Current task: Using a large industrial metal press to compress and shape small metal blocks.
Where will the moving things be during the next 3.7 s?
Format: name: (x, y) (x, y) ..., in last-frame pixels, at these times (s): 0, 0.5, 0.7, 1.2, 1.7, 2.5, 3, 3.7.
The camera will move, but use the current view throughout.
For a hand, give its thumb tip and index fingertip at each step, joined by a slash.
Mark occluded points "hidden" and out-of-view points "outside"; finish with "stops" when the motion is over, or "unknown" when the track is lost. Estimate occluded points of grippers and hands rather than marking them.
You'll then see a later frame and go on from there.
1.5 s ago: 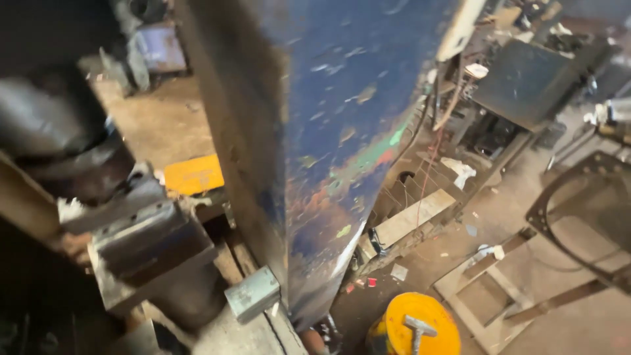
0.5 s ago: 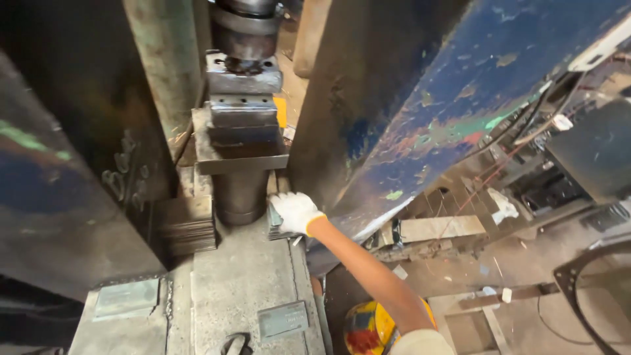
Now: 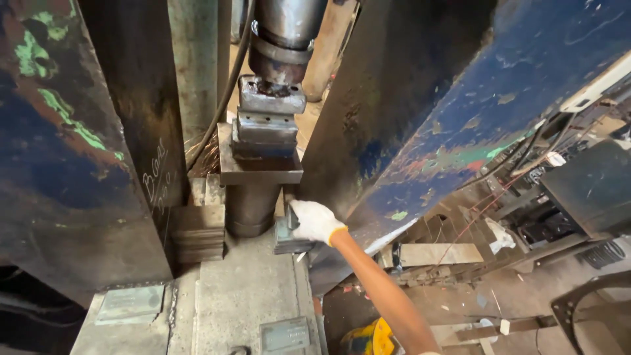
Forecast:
small stack of grey metal plates: (293, 217) (291, 281) (290, 284) (275, 288) (273, 293) (282, 300) (290, 305) (276, 128)
right hand: (295, 237)/(295, 212) (277, 295)/(286, 262) (277, 299)/(285, 269) (263, 300)/(270, 274) (259, 310)/(265, 285) (267, 317)/(288, 270) (305, 326)/(298, 265) (336, 101)/(320, 104)

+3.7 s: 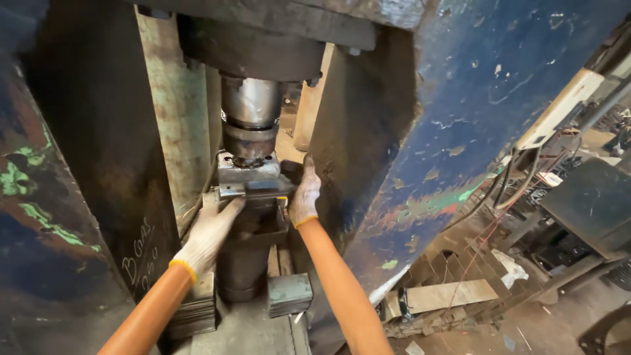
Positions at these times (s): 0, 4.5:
right hand: (310, 159)/(298, 162) (484, 187)/(491, 186)

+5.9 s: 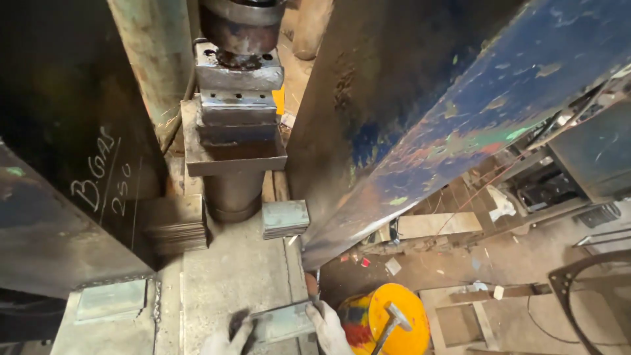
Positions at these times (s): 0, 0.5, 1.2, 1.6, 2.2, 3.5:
small stack of grey metal plates: hidden hidden hidden hidden (269, 212) (260, 271)
left hand: (250, 323)/(250, 311) outside/(246, 345) (258, 353)/(258, 303) outside/(256, 301) (219, 329)/(215, 320) (232, 288)/(229, 277)
right hand: (306, 304)/(304, 298) (292, 318)/(305, 322) (296, 340)/(285, 300) (292, 312)/(279, 275) (273, 234)/(265, 206) (251, 284)/(262, 236)

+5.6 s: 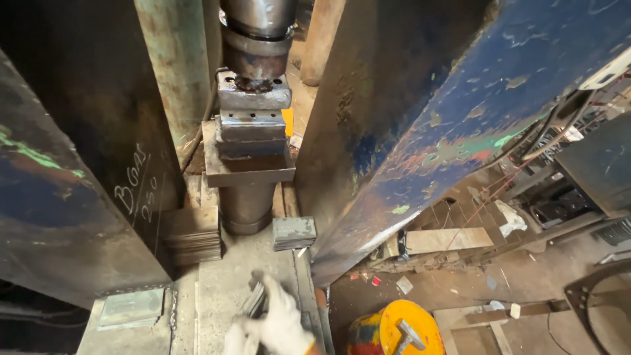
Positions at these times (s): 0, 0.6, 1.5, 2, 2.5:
small stack of grey metal plates: (255, 301) (275, 290) (279, 287) (280, 245) (260, 126)
right hand: (243, 325)/(267, 278) (265, 310)/(275, 263) (264, 304)/(278, 259) (295, 256)/(291, 216) (329, 97)/(301, 100)

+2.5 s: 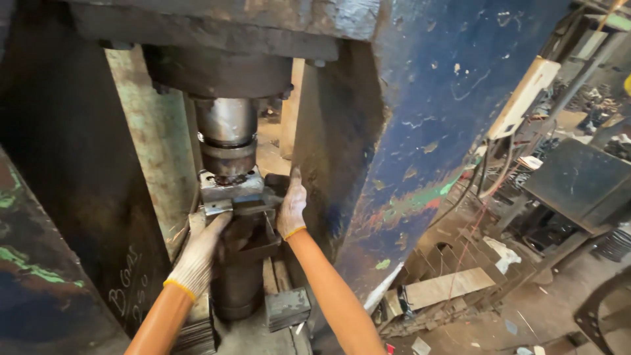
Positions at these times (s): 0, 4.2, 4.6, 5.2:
small stack of grey metal plates: (240, 205) (227, 202) stops
right hand: (297, 171)/(274, 177) (425, 184)/(435, 181) (456, 194)/(470, 182) (262, 217)/(272, 191)

